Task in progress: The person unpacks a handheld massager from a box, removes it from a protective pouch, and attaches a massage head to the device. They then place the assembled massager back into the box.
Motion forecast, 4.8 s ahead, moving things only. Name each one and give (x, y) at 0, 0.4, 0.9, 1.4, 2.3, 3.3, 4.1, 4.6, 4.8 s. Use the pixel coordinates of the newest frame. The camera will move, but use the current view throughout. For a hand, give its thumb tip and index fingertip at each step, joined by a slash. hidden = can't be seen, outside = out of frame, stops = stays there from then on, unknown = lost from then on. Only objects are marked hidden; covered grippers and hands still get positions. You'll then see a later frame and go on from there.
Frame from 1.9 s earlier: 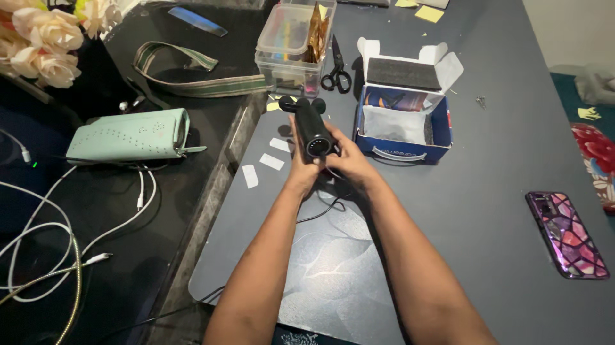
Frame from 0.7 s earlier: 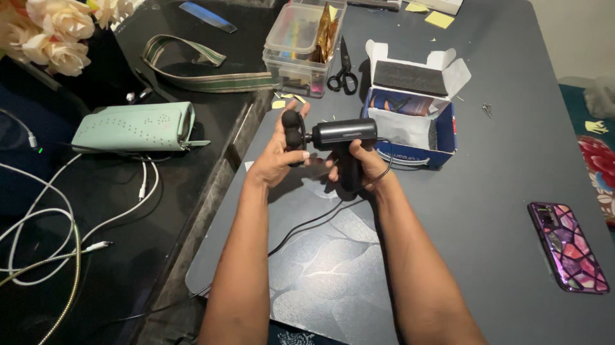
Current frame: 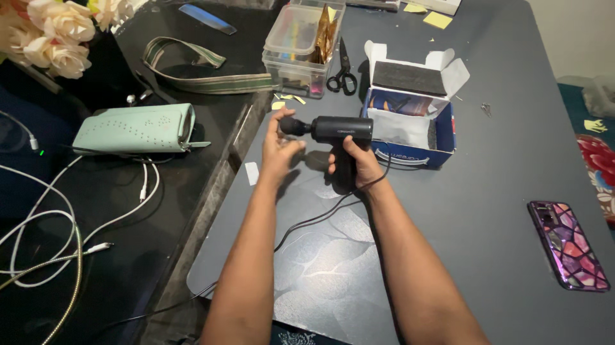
black massage gun: (343, 135) (334, 144) (341, 138) (338, 144) (345, 139) (350, 137) (338, 134) (342, 131) (337, 133)
black forked massage head: (292, 127) (292, 136) (294, 128) (287, 130) (294, 134) (292, 128) (280, 134) stops
left hand: (305, 143)/(286, 113) (284, 132)/(293, 125) (301, 148)/(285, 109) (266, 117)/(296, 127) (299, 132)/(297, 124) (314, 133)/(297, 109) (290, 132)/(281, 116) (293, 136)/(282, 116) (286, 124)/(273, 113)
right hand: (348, 138)/(335, 142) (324, 159)/(327, 153) (344, 133)/(334, 143) (325, 164)/(330, 143) (339, 148)/(336, 148) (377, 133)/(334, 141) (343, 142)/(331, 140) (326, 148)/(331, 143) (321, 149)/(333, 134)

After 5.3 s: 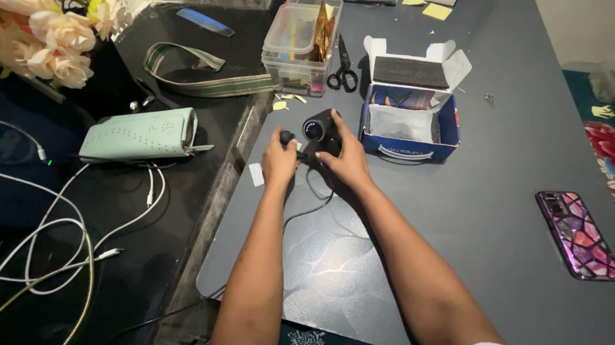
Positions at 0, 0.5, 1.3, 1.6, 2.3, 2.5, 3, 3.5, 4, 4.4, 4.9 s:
black massage gun: (325, 134) (320, 136) (316, 140) (319, 154) stops
black forked massage head: (291, 145) (274, 134) (290, 121) (284, 123) (276, 125) (270, 122) (302, 123) (321, 126) (299, 120) (285, 119) (291, 124)
translucent white pouch: (402, 124) (402, 124) (402, 124) (382, 117) (397, 111) (400, 102) (357, 142) (362, 171) (349, 162) (340, 161) (343, 166)
black charging cable: (311, 211) (310, 212) (321, 222) stops
left hand: (295, 139)/(283, 127) (299, 129)/(295, 148) (305, 141)/(306, 129) (300, 139)/(301, 130) (291, 137)/(294, 130) (294, 132)/(294, 122) (326, 134)/(321, 128) (334, 139)/(335, 136) (318, 131)/(316, 129) (306, 127)/(307, 128) (311, 138)/(316, 127)
right hand: (317, 157)/(335, 109) (319, 165)/(330, 114) (316, 167)/(322, 133) (377, 112)/(392, 102) (394, 121)/(437, 85) (398, 108)/(438, 65) (351, 144)/(382, 90) (344, 142)/(343, 131) (373, 141)/(377, 136) (387, 145)/(389, 135) (363, 146)/(357, 137)

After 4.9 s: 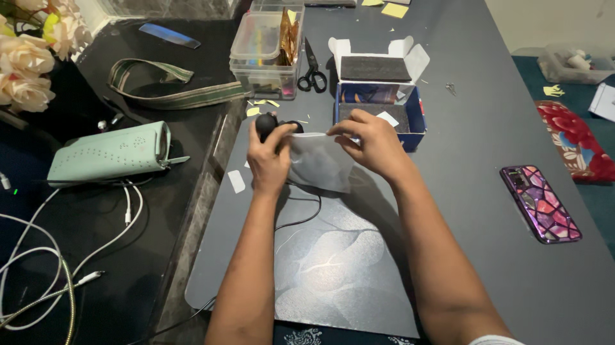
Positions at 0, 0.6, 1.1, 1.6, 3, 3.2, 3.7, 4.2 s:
black forked massage head: (267, 127) (295, 138) (296, 129) (316, 139) (355, 137) (351, 139) (348, 134) hidden
translucent white pouch: (321, 162) (331, 166) (331, 170) (350, 161) (355, 160) (357, 161) (362, 161) (374, 144)
left hand: (288, 138)/(292, 127) (310, 138)/(315, 133) (317, 150)/(309, 142) (333, 156)/(331, 150) (341, 155)/(346, 134) (334, 155)/(347, 135) (360, 145)/(342, 122) (373, 150)/(370, 124)
right hand: (338, 142)/(332, 133) (340, 140)/(336, 133) (337, 145)/(332, 137) (357, 129)/(359, 128) (368, 143)/(348, 122) (376, 155)/(367, 124) (375, 136)/(377, 130) (387, 119)/(388, 118)

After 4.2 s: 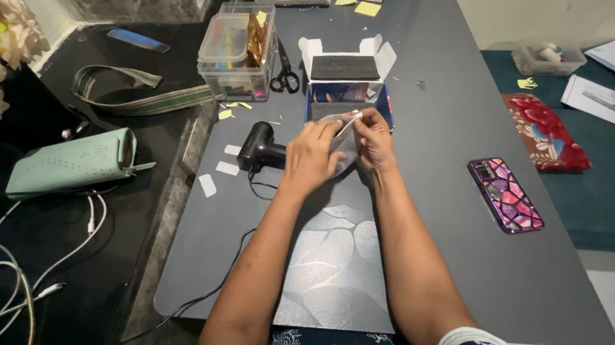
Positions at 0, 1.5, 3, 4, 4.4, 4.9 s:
translucent white pouch: (344, 146) (345, 145) (348, 147) (323, 154) (324, 150) (334, 152)
left hand: (341, 152)/(337, 126) (320, 133)/(322, 126) (324, 126)/(322, 127) (299, 141)/(297, 136) (258, 142)/(250, 131) (264, 161)/(248, 144)
right hand: (356, 120)/(358, 120) (373, 116)/(377, 113) (367, 113)/(369, 116) (333, 130)/(332, 112) (345, 134)/(346, 111) (274, 171)/(268, 140)

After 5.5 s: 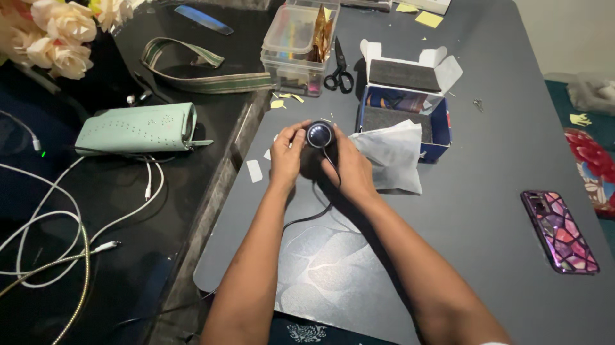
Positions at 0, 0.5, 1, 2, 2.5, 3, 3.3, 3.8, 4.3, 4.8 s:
black massage gun: (318, 144) (320, 138) (325, 136) (323, 141) (323, 141) (324, 141) (333, 133) (333, 136) (326, 134) (331, 138)
left hand: (302, 130)/(308, 123) (301, 131)/(308, 123) (309, 135)/(310, 116) (317, 135)/(310, 120) (317, 135)/(312, 119) (318, 135)/(313, 119) (311, 136)/(313, 118) (306, 139)/(303, 118) (306, 137)/(302, 123) (312, 140)/(314, 126)
right hand: (323, 161)/(338, 124) (317, 160)/(328, 132) (322, 158)/(333, 126) (324, 163)/(338, 123) (324, 164)/(339, 123) (325, 162)/(340, 123) (325, 154)/(335, 135) (346, 134)/(328, 139) (329, 148)/(329, 132) (324, 157)/(336, 115)

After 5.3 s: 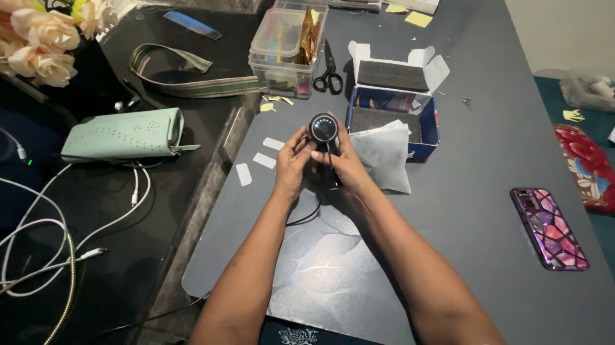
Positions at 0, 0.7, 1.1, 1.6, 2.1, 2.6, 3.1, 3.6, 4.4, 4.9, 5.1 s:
black charging cable: (306, 218) (306, 220) (307, 219) (308, 213) (310, 208) (309, 210) (303, 201) stops
left hand: (312, 143)/(306, 126) (306, 140)/(307, 128) (300, 132)/(310, 119) (321, 144)/(313, 125) (316, 147)/(318, 132) (316, 143)/(317, 132) (284, 128)/(283, 119) (313, 141)/(313, 134) stops
right hand: (314, 155)/(327, 115) (323, 150)/(327, 119) (327, 146)/(333, 114) (331, 146)/(340, 116) (316, 150)/(335, 117) (317, 147)/(334, 116) (319, 146)/(337, 118) (315, 150)/(333, 118) stops

